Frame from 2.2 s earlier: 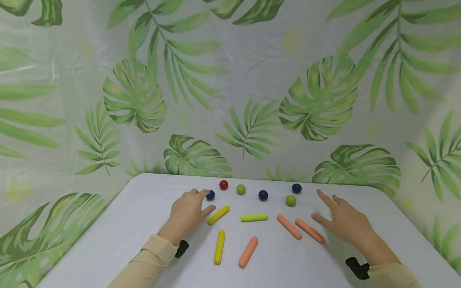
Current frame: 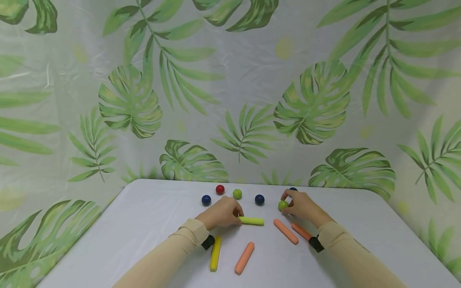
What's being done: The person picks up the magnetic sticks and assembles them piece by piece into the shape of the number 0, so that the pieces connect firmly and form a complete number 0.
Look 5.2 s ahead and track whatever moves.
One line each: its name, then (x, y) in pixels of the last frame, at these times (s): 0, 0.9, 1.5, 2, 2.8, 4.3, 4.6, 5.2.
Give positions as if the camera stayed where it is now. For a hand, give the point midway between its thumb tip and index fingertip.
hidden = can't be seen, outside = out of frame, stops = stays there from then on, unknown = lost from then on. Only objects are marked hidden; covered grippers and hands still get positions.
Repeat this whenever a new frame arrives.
light green magnetic stick: (251, 221) (253, 208) stops
green magnetic ball: (283, 206) (276, 208) stops
left hand: (245, 220) (248, 208) (248, 207) (250, 206) (251, 206) (243, 196) (241, 190) (242, 190)
right hand: (285, 206) (277, 208) (275, 209) stops

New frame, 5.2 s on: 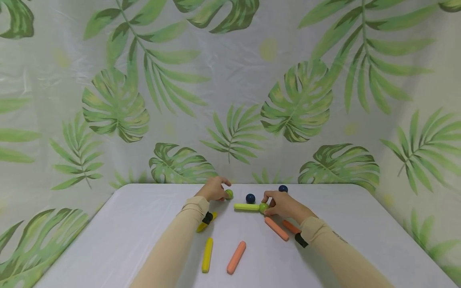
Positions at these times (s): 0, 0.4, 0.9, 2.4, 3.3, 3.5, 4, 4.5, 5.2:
green magnetic ball: (229, 194) (229, 194) (229, 193) (229, 207) stops
left hand: (233, 190) (234, 191) (234, 193) (234, 207) (234, 206) (233, 206) (232, 205) (225, 204) (214, 215)
right hand: (267, 209) (267, 209) (267, 209) (266, 209) (265, 208) (264, 208) (263, 206) (260, 201) (242, 199)

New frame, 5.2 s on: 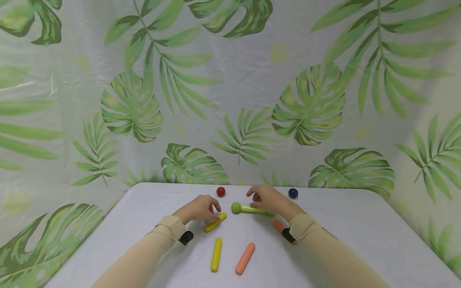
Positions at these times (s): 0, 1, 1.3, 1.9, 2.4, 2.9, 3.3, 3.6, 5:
yellow magnetic stick: (215, 222) (215, 222) (216, 222) (216, 222) (219, 222) (227, 224) (231, 224) stops
left hand: (224, 216) (222, 221) (223, 221) (223, 221) (226, 220) (232, 221) (235, 222) stops
right hand: (252, 201) (242, 206) stops

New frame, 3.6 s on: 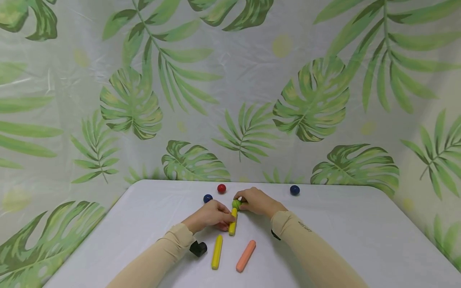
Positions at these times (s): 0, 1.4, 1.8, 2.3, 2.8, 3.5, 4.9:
left hand: (238, 219) (239, 218) (238, 217) (228, 205) (214, 193) (210, 194) (216, 198)

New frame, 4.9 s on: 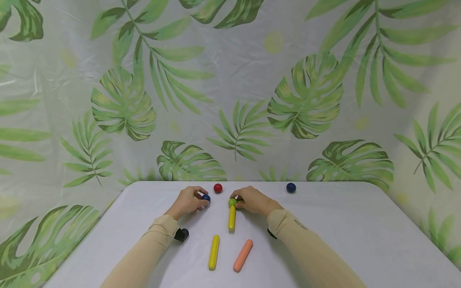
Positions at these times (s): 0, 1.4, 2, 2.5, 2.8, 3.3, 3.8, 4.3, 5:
dark blue magnetic ball: (205, 200) (223, 227) (226, 233) (228, 235) stops
left hand: (212, 198) (227, 226) (230, 232) (231, 234) (231, 234) (232, 235) (227, 232) (222, 233) (222, 237)
right hand: (236, 203) (237, 203) (236, 203) (237, 203) (237, 203) (236, 202) (238, 201) (236, 216) (232, 233)

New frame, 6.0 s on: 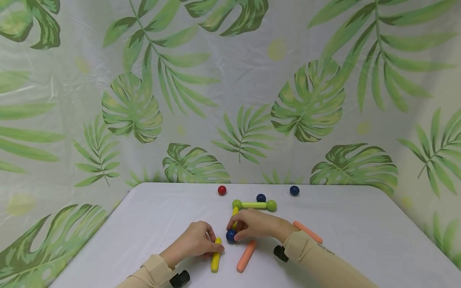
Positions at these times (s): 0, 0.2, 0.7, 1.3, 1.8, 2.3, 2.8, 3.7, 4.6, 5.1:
yellow magnetic stick: (217, 254) (216, 255) (217, 258) (225, 258) (227, 258) stops
left hand: (222, 245) (222, 247) (224, 249) (230, 249) (233, 249) (233, 249) (231, 244) (222, 207) (225, 188) (227, 187)

